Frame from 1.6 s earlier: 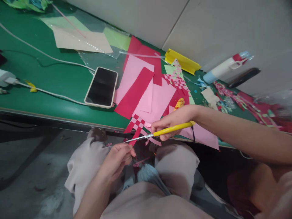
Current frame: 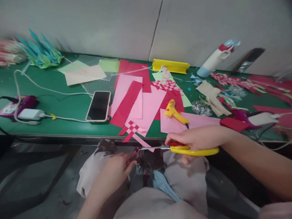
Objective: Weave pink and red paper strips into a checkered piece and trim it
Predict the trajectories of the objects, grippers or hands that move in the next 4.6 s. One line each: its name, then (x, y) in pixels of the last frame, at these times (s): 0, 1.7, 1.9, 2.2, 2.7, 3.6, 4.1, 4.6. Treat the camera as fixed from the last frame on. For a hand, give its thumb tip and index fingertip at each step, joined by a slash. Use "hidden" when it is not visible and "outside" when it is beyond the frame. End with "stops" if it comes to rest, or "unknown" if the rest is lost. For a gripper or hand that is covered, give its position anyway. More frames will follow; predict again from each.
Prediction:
yellow-handled scissors: (179, 149) (183, 169) (180, 169) (173, 169) (168, 166) (157, 169) (154, 167) (153, 166)
pink and red woven paper piece: (132, 128) (121, 129) (124, 135) (127, 145) (128, 145) (129, 159) (130, 161) (130, 162)
left hand: (133, 160)/(136, 160) (125, 130)/(123, 126) (128, 136)/(125, 135) (131, 146)/(128, 152) (132, 143)/(130, 145) (131, 160)/(131, 160) (132, 162)/(132, 163) (132, 163)/(132, 165)
right hand: (184, 158)/(170, 148) (187, 179)/(171, 168) unknown

